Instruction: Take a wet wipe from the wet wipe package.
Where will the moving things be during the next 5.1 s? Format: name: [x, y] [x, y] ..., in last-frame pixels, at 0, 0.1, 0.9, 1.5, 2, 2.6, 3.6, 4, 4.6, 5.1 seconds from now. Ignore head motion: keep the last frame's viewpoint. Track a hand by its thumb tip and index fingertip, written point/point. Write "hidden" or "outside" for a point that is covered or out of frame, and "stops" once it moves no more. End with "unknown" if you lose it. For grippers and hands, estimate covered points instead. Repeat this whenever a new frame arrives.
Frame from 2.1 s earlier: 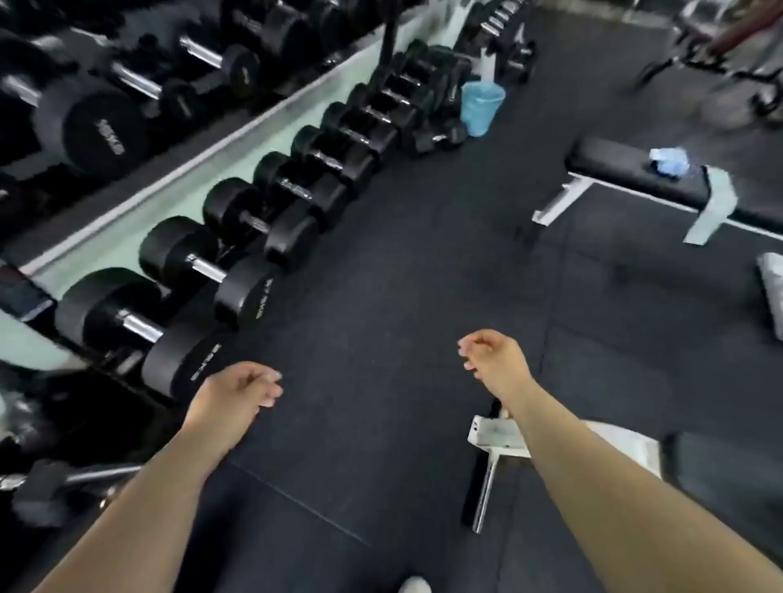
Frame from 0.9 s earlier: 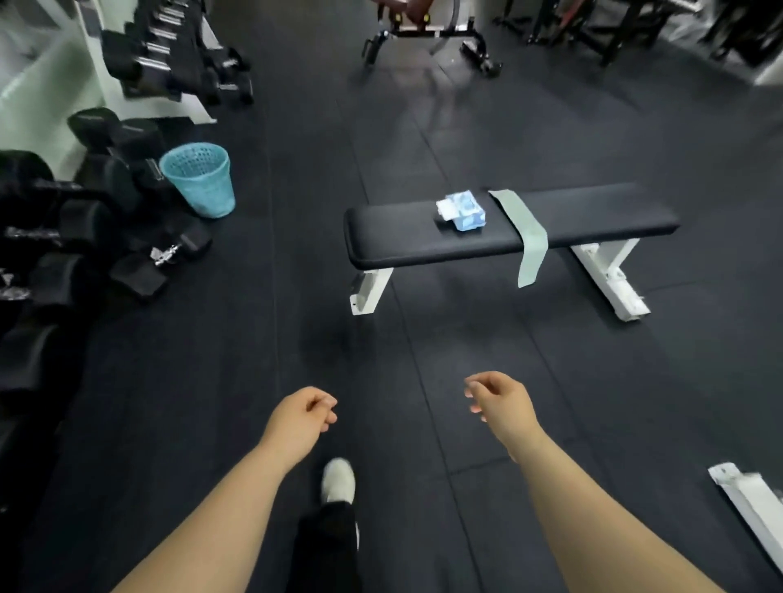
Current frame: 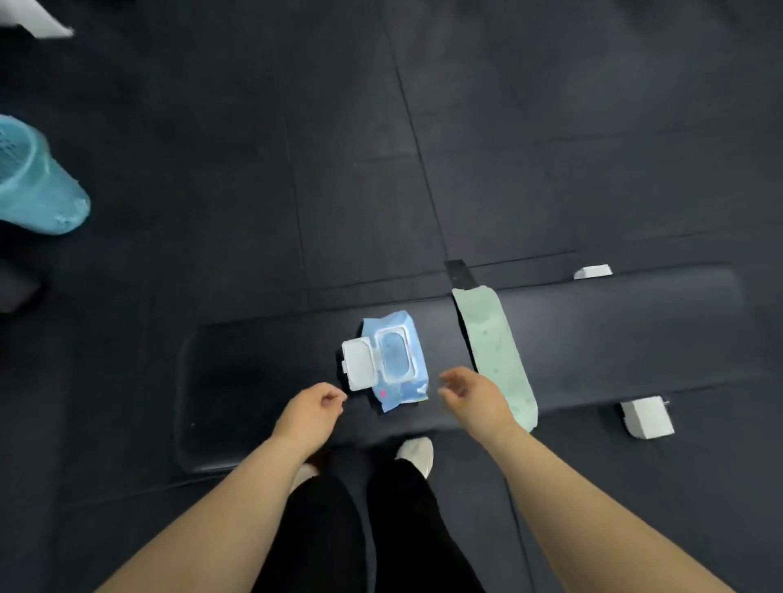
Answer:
white wet wipe: hidden hidden hidden hidden hidden hidden [393, 351] [406, 319] [440, 341] [436, 347]
left hand: [335, 398]/[347, 405] [341, 373]/[353, 374] [386, 359]/[378, 333] [389, 355]/[376, 330] [388, 373]/[377, 350] [393, 366]/[379, 343] [387, 387]/[378, 347] [390, 364]/[381, 330] [384, 324]/[381, 325] [389, 327]/[379, 321]
right hand: [442, 386]/[437, 373] [424, 357]/[418, 344] [391, 376]/[394, 368] [393, 356]/[394, 369] [395, 392]/[397, 372] [391, 349]/[394, 352] [394, 351]/[396, 351] [424, 319]/[428, 324] [455, 341]/[456, 343] [444, 346]/[448, 350]

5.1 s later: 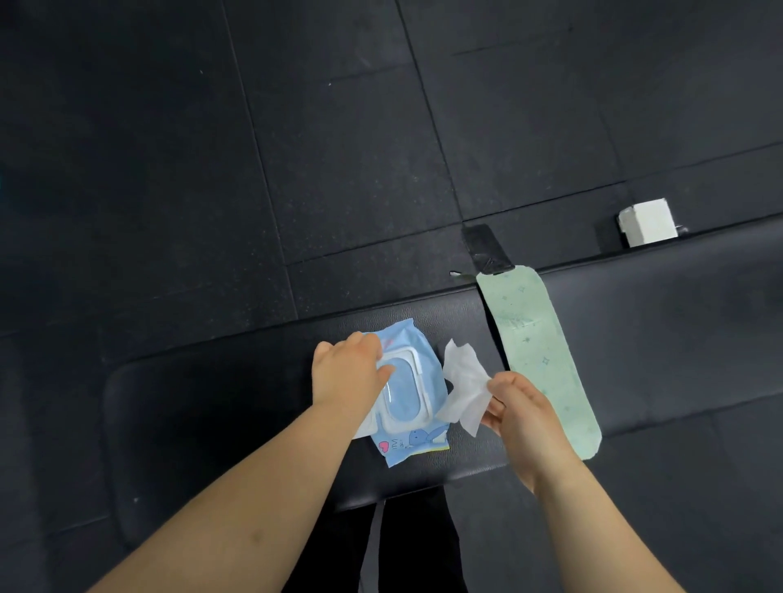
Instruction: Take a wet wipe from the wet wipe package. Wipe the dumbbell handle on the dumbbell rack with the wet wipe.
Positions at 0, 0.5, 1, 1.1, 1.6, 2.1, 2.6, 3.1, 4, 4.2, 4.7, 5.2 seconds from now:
white wet wipe: [465, 388] [484, 455] hidden hidden hidden hidden hidden hidden hidden hidden hidden hidden
left hand: [391, 348]/[377, 336] [357, 389]/[398, 426] unknown
right hand: [477, 385]/[484, 393] [535, 467]/[560, 492] unknown

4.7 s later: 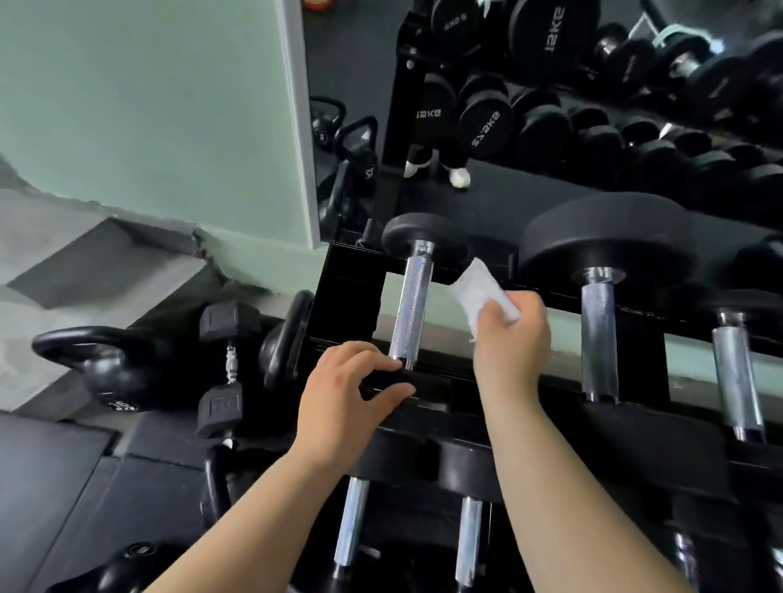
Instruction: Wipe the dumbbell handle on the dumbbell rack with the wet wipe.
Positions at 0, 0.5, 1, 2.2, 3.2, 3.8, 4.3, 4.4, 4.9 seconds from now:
white wet wipe: [481, 293] [429, 282] [452, 341] [435, 290] [413, 297] [420, 312] [414, 257] [414, 257] [418, 268]
left hand: [413, 385]/[399, 365] [418, 385]/[402, 366] [414, 385]/[413, 354] [414, 386]/[406, 376] [403, 378]/[401, 367] stops
right hand: [495, 303]/[484, 307] [417, 284]/[414, 287] [452, 329]/[459, 307] [423, 276]/[426, 282] [423, 289]/[405, 285] [426, 303]/[406, 302] [434, 260]/[422, 250] [429, 265]/[420, 256] [434, 271]/[416, 259]

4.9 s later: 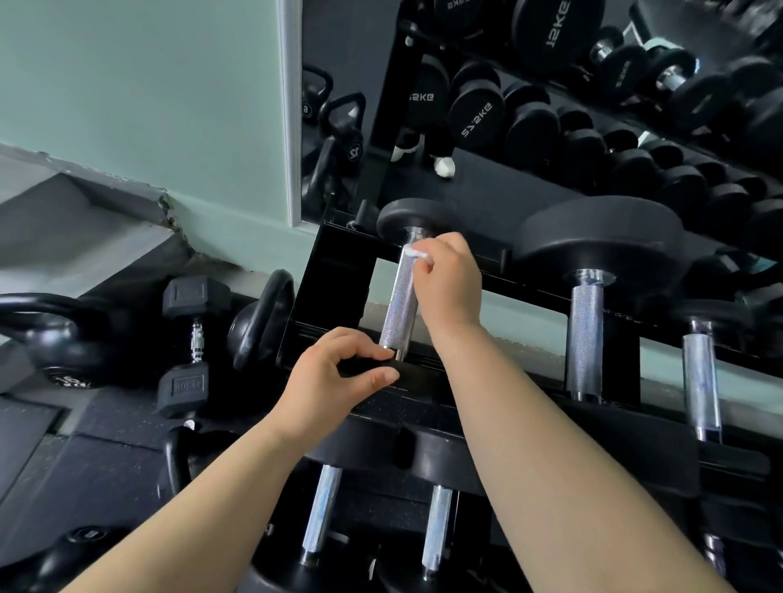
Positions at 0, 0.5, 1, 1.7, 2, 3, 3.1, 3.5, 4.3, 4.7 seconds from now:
white wet wipe: [415, 254] [402, 334] [397, 327] [374, 277] [393, 297] [408, 271] [409, 266] [388, 318] [390, 271] [382, 296]
left hand: [396, 371]/[392, 357] [397, 370]/[396, 356] [387, 285]/[410, 294] [385, 270]/[364, 276] [396, 283]/[398, 302] [413, 266]/[410, 263] [411, 258]/[407, 256] [393, 314]/[389, 314] [386, 276]/[404, 259] [381, 302]/[405, 280]
right hand: [432, 259]/[412, 245] [409, 328]/[387, 324] [396, 306]/[400, 301] [433, 315]/[420, 314] [435, 321]/[417, 321] [431, 324]/[417, 332] [428, 320]/[415, 334] [425, 327]/[412, 330] [423, 322]/[410, 333] [428, 329]/[410, 336]

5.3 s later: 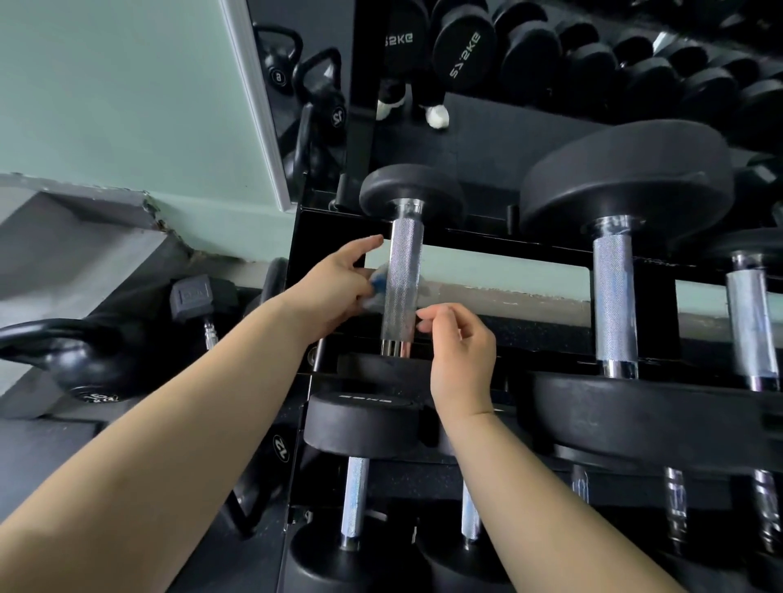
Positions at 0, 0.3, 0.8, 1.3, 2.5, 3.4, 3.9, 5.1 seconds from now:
white wet wipe: [378, 287] [375, 312] [372, 295] [366, 310] [406, 243] [524, 340] outside [631, 260]
left hand: [369, 301]/[387, 247] [363, 316]/[389, 258] [362, 311]/[392, 272] [349, 299]/[357, 274] [397, 365]/[391, 354] [392, 364]/[388, 345] [675, 371]/[667, 349] [683, 373]/[687, 380]
right hand: [435, 316]/[413, 322] [437, 315]/[416, 320] [438, 317]/[417, 323] [393, 311]/[436, 246] [406, 235]/[397, 245] [512, 308]/[510, 318] outside [626, 266]/[605, 252]

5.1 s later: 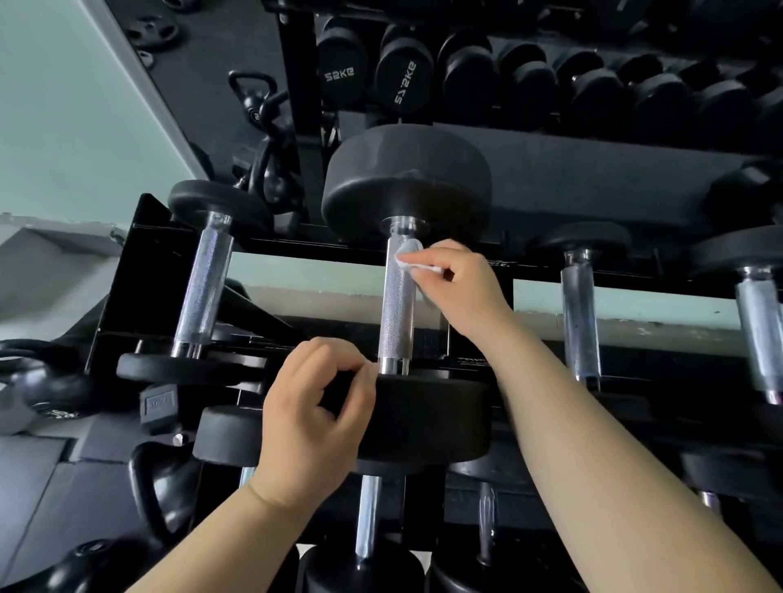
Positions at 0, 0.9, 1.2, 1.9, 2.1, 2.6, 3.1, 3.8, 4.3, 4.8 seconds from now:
white wet wipe: [414, 258] [423, 296] [417, 276] [407, 350] [411, 335] [392, 221] [396, 339] [398, 291] [398, 290] [367, 318]
left hand: [368, 362]/[373, 370] [367, 363]/[370, 367] [366, 362]/[368, 369] [365, 361]/[366, 372] [362, 360]/[366, 373] [364, 357]/[364, 373] [362, 357]/[363, 373] [364, 356]/[365, 371] [362, 357]/[363, 372] [385, 347]/[348, 283]
right hand: [405, 264]/[390, 252] [408, 284]/[415, 291] [407, 262]/[400, 261] [397, 350]/[388, 350] [390, 329]/[381, 324] [409, 247]/[395, 238] [402, 342]/[380, 342] [396, 303]/[384, 305] [397, 286]/[376, 286] [381, 322]/[378, 320]

